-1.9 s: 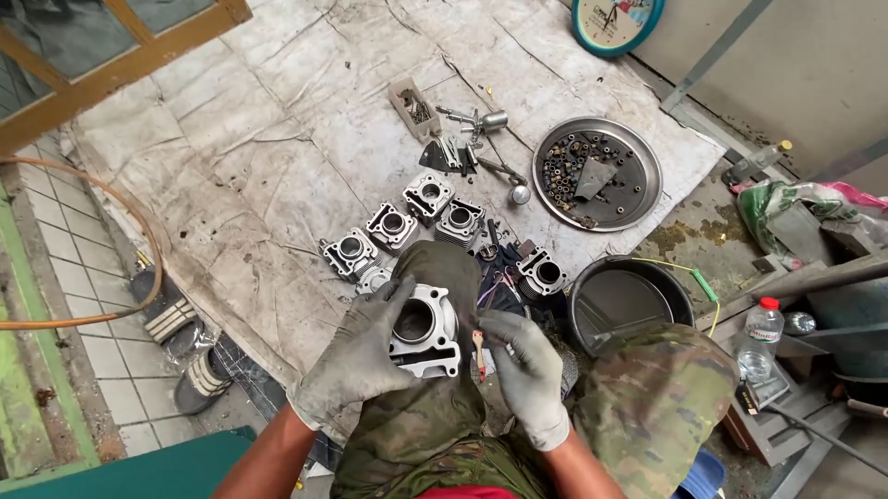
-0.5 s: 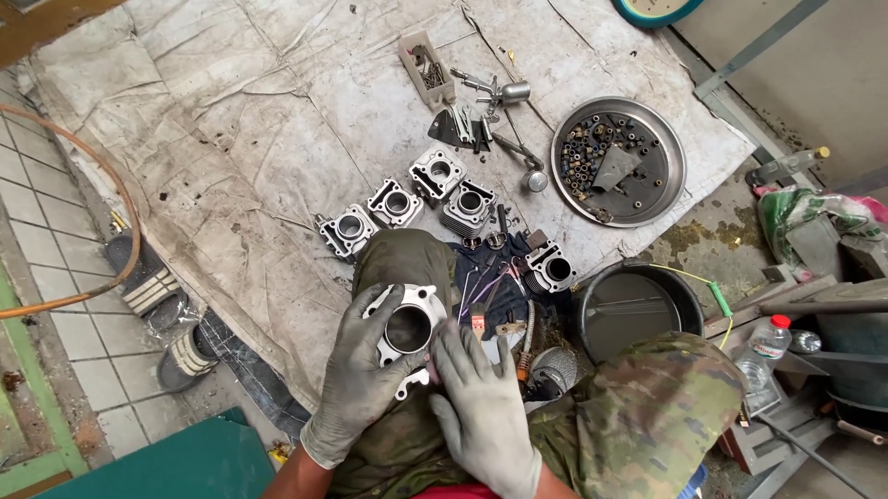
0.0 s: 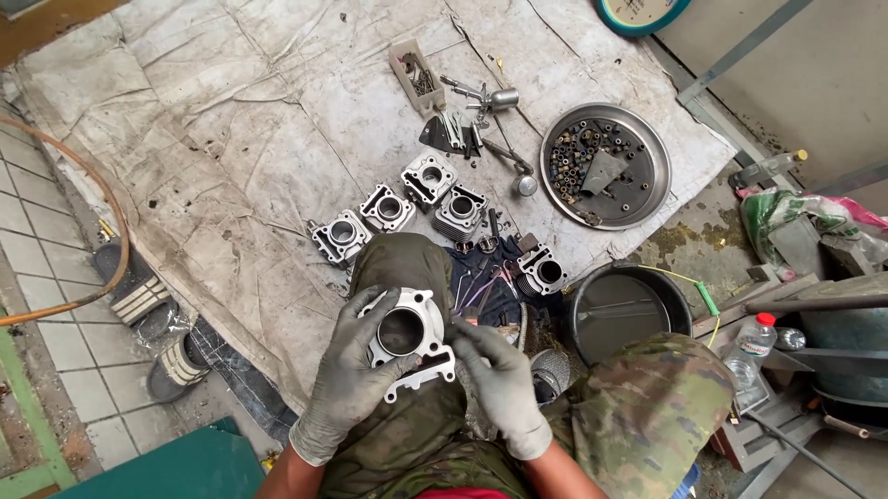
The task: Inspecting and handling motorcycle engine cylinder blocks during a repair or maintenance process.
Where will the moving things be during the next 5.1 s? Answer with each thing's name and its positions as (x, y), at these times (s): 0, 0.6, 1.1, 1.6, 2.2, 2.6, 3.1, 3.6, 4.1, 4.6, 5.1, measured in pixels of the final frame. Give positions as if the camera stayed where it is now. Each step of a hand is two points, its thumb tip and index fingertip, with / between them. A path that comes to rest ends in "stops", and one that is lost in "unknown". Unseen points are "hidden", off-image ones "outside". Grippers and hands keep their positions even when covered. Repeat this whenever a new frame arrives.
silver engine cylinder block: (407, 342) (395, 341) (407, 340) (406, 337) (402, 337) (400, 337) (400, 340) (395, 335) stops
left hand: (419, 359)/(395, 293) (408, 364)/(388, 292) (417, 361)/(404, 292) (418, 358)/(403, 291) (412, 359)/(398, 291) (412, 358)/(396, 291) (412, 359)/(397, 294) (407, 358)/(390, 291) stops
right hand: (455, 349)/(453, 321) (449, 399)/(420, 356) (433, 330)/(417, 296) (427, 333)/(415, 285) (424, 386)/(419, 328) (414, 400)/(418, 323) (412, 407)/(421, 328) (407, 405)/(415, 325) (404, 394)/(416, 325) (442, 341)/(438, 308) (383, 336)/(392, 270)

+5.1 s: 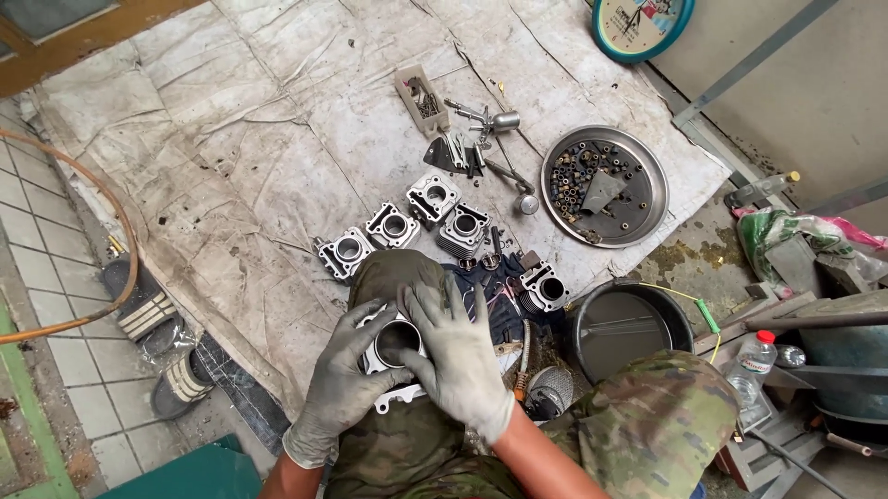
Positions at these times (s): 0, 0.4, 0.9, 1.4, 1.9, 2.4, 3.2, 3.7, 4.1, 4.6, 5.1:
right hand: (393, 353)/(401, 288) (405, 390)/(414, 312) (401, 368)/(412, 299) (398, 362)/(407, 291) (395, 351)/(405, 284) (392, 346)/(395, 282) (406, 398)/(416, 326) (410, 390)/(415, 317) (399, 372)/(403, 305) (402, 406)/(411, 332) (402, 394)/(408, 321)

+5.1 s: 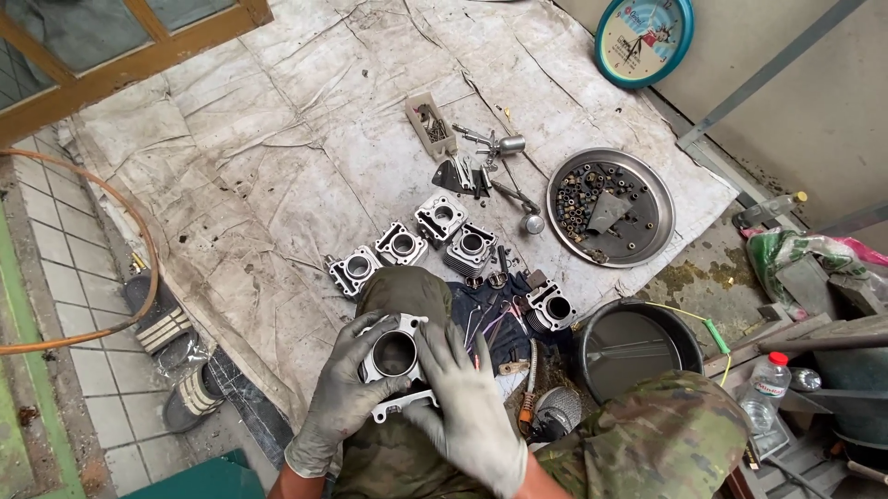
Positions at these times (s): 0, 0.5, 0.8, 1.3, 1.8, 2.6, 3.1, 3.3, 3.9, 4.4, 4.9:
right hand: (405, 407)/(413, 335) (410, 415)/(416, 344) (428, 401)/(428, 360) (429, 374)/(416, 331) (428, 360)/(412, 319) (415, 381)/(410, 323) (400, 360)/(404, 300) (413, 403)/(416, 333) (409, 425)/(416, 354) (407, 414)/(418, 341) (409, 437)/(418, 362)

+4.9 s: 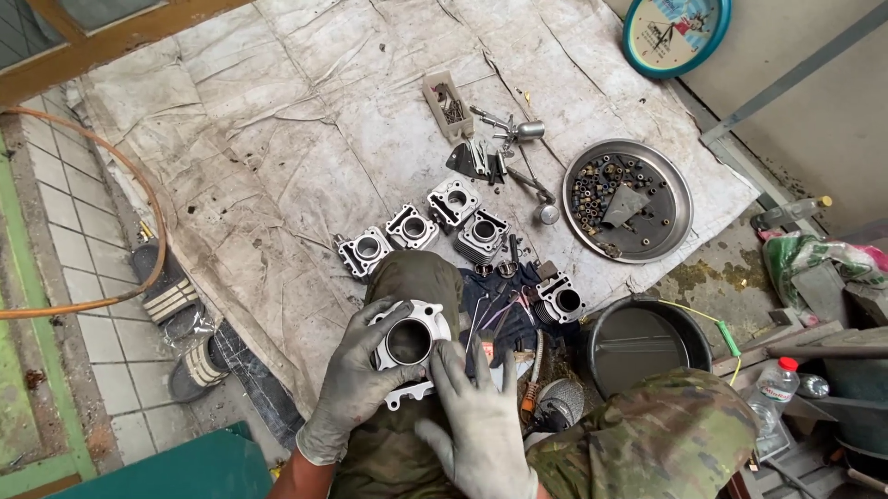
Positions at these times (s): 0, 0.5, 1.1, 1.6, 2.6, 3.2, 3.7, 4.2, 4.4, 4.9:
right hand: (418, 425)/(431, 350) (415, 374)/(430, 307) (412, 356)/(423, 292) (420, 410)/(431, 342) (419, 409)/(429, 350) (448, 328)/(436, 301) (407, 361)/(420, 292) (416, 387)/(437, 314) (418, 402)/(435, 325) (425, 401)/(435, 326)

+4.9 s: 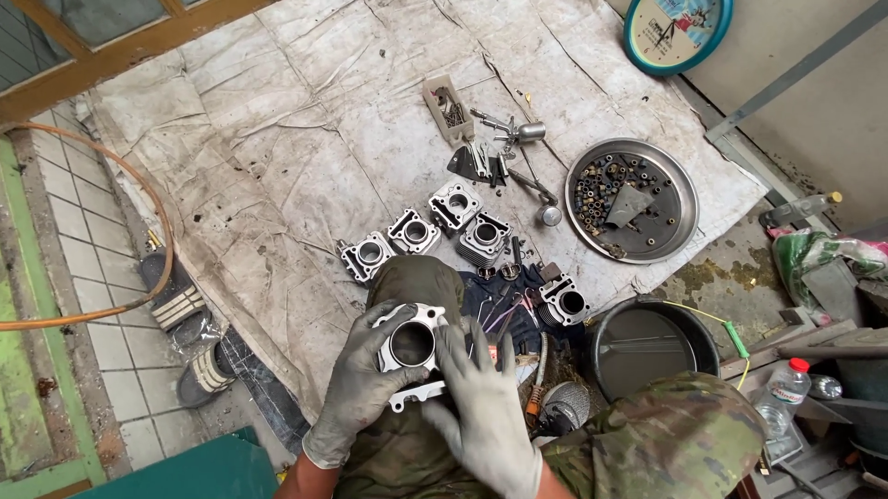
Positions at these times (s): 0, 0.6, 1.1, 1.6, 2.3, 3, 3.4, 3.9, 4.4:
small reddish-brown sandpaper piece: hidden hidden hidden hidden hidden hidden (437, 381) (436, 357) (436, 332)
left hand: (428, 373)/(410, 310) (429, 374)/(410, 312) (431, 371)/(413, 310) (428, 370)/(414, 310) (421, 385)/(354, 331) (424, 369)/(354, 308) (370, 318)/(359, 290) (398, 348)/(357, 314) (405, 340)/(370, 302)
right hand: (425, 406)/(433, 331) (425, 421)/(435, 352) (418, 388)/(436, 321) (419, 363)/(428, 303) (439, 355)/(440, 315) (450, 394)/(457, 346) (447, 415)/(438, 347) (478, 371)/(448, 335) (412, 399)/(434, 318)

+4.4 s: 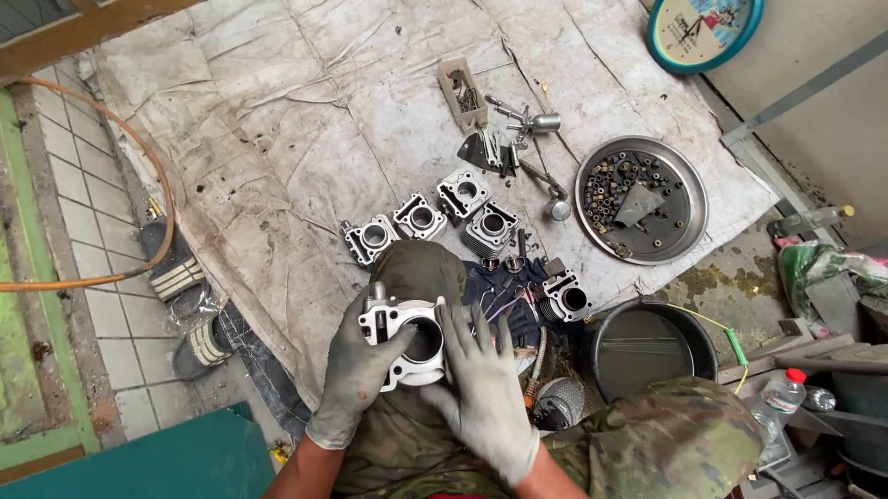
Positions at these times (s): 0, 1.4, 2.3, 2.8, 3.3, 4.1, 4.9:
small reddish-brown sandpaper piece: (443, 322) hidden (449, 305) (455, 299) (448, 315) (445, 317) (455, 333)
right hand: (414, 387)/(441, 308) (421, 347)/(432, 283) (442, 312)/(461, 281) (446, 313)/(458, 282) (453, 335)/(456, 319) (445, 330)/(457, 335) (451, 344)/(475, 360)

